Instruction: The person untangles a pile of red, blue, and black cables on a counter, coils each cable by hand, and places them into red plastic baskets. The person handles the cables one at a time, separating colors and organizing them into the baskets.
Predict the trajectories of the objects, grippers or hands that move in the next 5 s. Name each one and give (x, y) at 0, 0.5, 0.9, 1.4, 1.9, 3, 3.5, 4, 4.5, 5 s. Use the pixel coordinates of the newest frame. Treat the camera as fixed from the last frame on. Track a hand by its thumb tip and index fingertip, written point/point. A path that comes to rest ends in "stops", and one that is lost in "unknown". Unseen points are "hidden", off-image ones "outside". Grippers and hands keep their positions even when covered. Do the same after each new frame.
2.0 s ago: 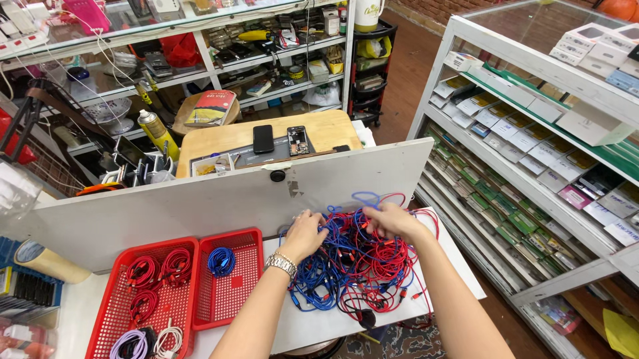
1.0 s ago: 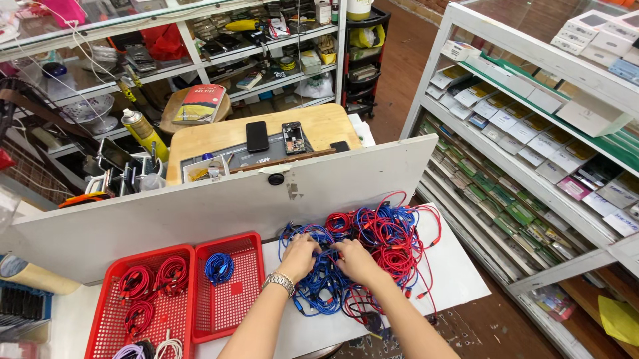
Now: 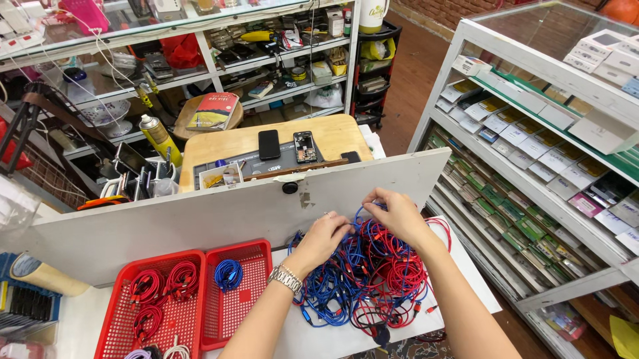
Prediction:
blue cable: (359, 214) (354, 205) (359, 221) (371, 222) (355, 200) (345, 204) (370, 210) (393, 218) (364, 220) (361, 198)
left hand: (350, 227)/(351, 227) (345, 227)/(344, 228) (321, 211)/(324, 216) (347, 266)/(349, 247) (350, 216)/(345, 194) (358, 175)/(368, 180) (368, 197)/(383, 208) (387, 216)/(392, 242) (378, 224)/(373, 242) (384, 204)/(376, 214)
right hand: (368, 207)/(368, 206) (374, 203)/(366, 212) (401, 235)/(399, 246) (394, 185)/(388, 191) (391, 192)/(382, 200) (348, 274)/(339, 290) (390, 226)/(382, 231) (433, 194)/(424, 201) (398, 229)/(391, 238) (390, 246)/(381, 253)

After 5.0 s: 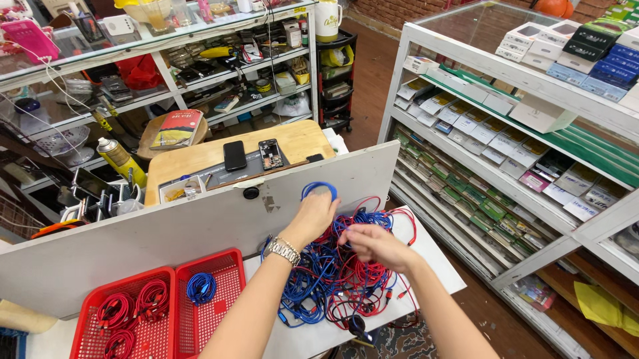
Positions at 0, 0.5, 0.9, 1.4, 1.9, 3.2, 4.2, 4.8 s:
blue cable: (319, 191) (324, 187) (340, 232) (313, 206) (336, 235) (253, 248) (222, 262) (226, 265)
left hand: (341, 194)/(336, 205) (341, 185)/(349, 195) (344, 231)/(337, 247) (329, 206)/(332, 207) (341, 217)/(349, 234) (255, 243)/(246, 246) (214, 272)/(209, 264) (231, 242)/(230, 243)
right hand: (350, 233)/(344, 241) (339, 239)/(329, 241) (374, 234)/(368, 236) (331, 237)/(325, 235) (344, 231)/(339, 215) (265, 247)/(261, 240) (237, 260)/(238, 253) (238, 239)/(240, 237)

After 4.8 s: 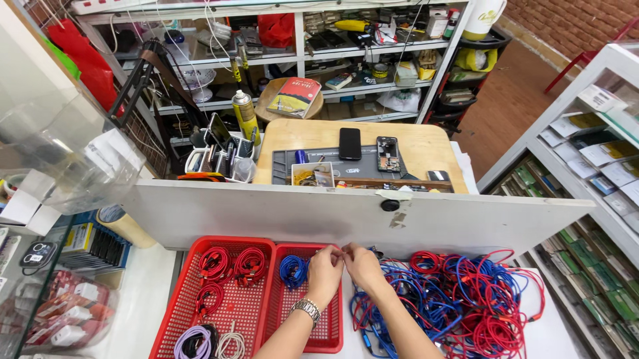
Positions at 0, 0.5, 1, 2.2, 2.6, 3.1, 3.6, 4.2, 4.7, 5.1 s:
blue cable: (323, 275) (335, 288) stops
red cable: hidden hidden hidden outside (549, 296) (550, 223) (556, 235) (555, 302) (625, 344) outside
left hand: (341, 257)/(339, 256) (414, 270)/(411, 270) (429, 291)/(427, 288) (447, 294)/(443, 300) (443, 306)/(438, 298) (480, 248)/(477, 252) (497, 264)/(497, 272) (485, 269)/(490, 273) (512, 291)/(501, 293) (517, 338)/(509, 343)
right hand: (346, 254)/(346, 250) (453, 281)/(453, 274) (441, 307)/(445, 300) outside (566, 271)/(553, 288) (632, 266)/(608, 279) (633, 284)/(613, 283) (600, 345)/(588, 339) outside outside/(586, 345)

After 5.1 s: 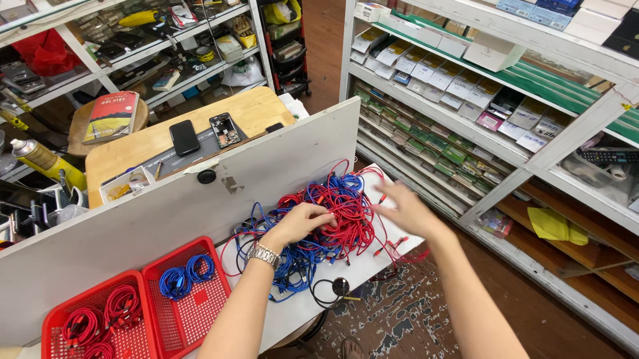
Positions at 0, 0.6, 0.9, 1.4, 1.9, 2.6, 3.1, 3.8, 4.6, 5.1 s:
red cable: (384, 234) (340, 210) (363, 189) (379, 202) (379, 182) (392, 215) (399, 212) (382, 196) (288, 195) (323, 197)
left hand: (331, 217)/(332, 224) (311, 184)/(322, 188) (325, 232)/(325, 228) (370, 224)/(378, 222) (253, 194)/(255, 191) (388, 239)/(387, 242) (356, 259)/(351, 257) (313, 204)/(322, 211) (275, 183)/(289, 186) (304, 197)/(326, 223)
right hand: (380, 209)/(382, 195) (351, 227)/(347, 240) (375, 172)/(366, 185) (369, 174)/(370, 185) (454, 172)/(453, 188) (416, 180)/(416, 195) (436, 172)/(434, 188) (439, 177)/(443, 180) (297, 242)/(293, 248) (346, 161)/(343, 165)

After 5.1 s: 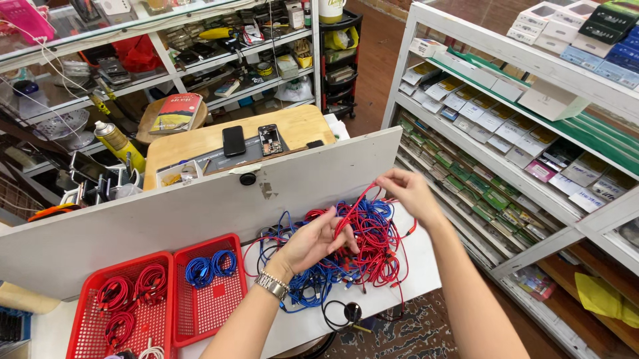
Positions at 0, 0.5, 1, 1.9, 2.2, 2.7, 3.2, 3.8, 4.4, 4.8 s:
red cable: (351, 211) (322, 209) (310, 182) (337, 232) (309, 176) (329, 211) (311, 213) (327, 231) (300, 229) (257, 235)
left hand: (334, 208)/(351, 237) (330, 207)/(336, 220) (326, 180)/(333, 181) (343, 224)/(337, 252) (321, 169)/(332, 182) (313, 195)/(324, 206) (316, 204)/(323, 216) (320, 204)/(328, 219) (297, 221)/(291, 219) (242, 235)/(237, 227)
right hand: (379, 181)/(375, 184) (368, 200)/(364, 209) (337, 251)/(331, 262) (384, 196)/(378, 197) (334, 243)/(324, 245) (348, 219)/(339, 220) (320, 225)/(316, 227) (328, 222)/(330, 221) (307, 233)/(308, 222) (268, 233)/(266, 226)

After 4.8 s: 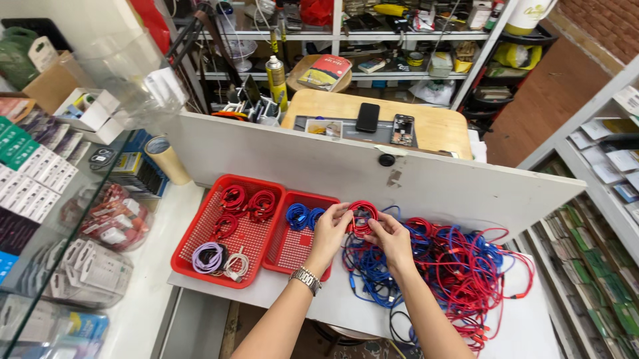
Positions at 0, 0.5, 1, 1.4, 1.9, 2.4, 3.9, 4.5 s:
red cable: (361, 217) (253, 211) (229, 225) stops
black cable: (400, 326) (400, 326) (400, 326) (400, 326) (400, 326) (406, 330) (565, 281) (536, 223)
left hand: (353, 212)/(349, 201) (236, 208)/(235, 205) (216, 233)/(215, 225) (239, 202)/(244, 199) (375, 224)/(378, 225) (409, 268)/(409, 267) (422, 243)/(426, 251) (427, 247)/(425, 257)
right hand: (372, 221)/(371, 213) (264, 213)/(265, 208) (238, 223)/(242, 220) (249, 208)/(249, 207) (389, 235)/(384, 233) (397, 308)/(394, 307) (575, 260)/(565, 250) (541, 204)/(527, 206)

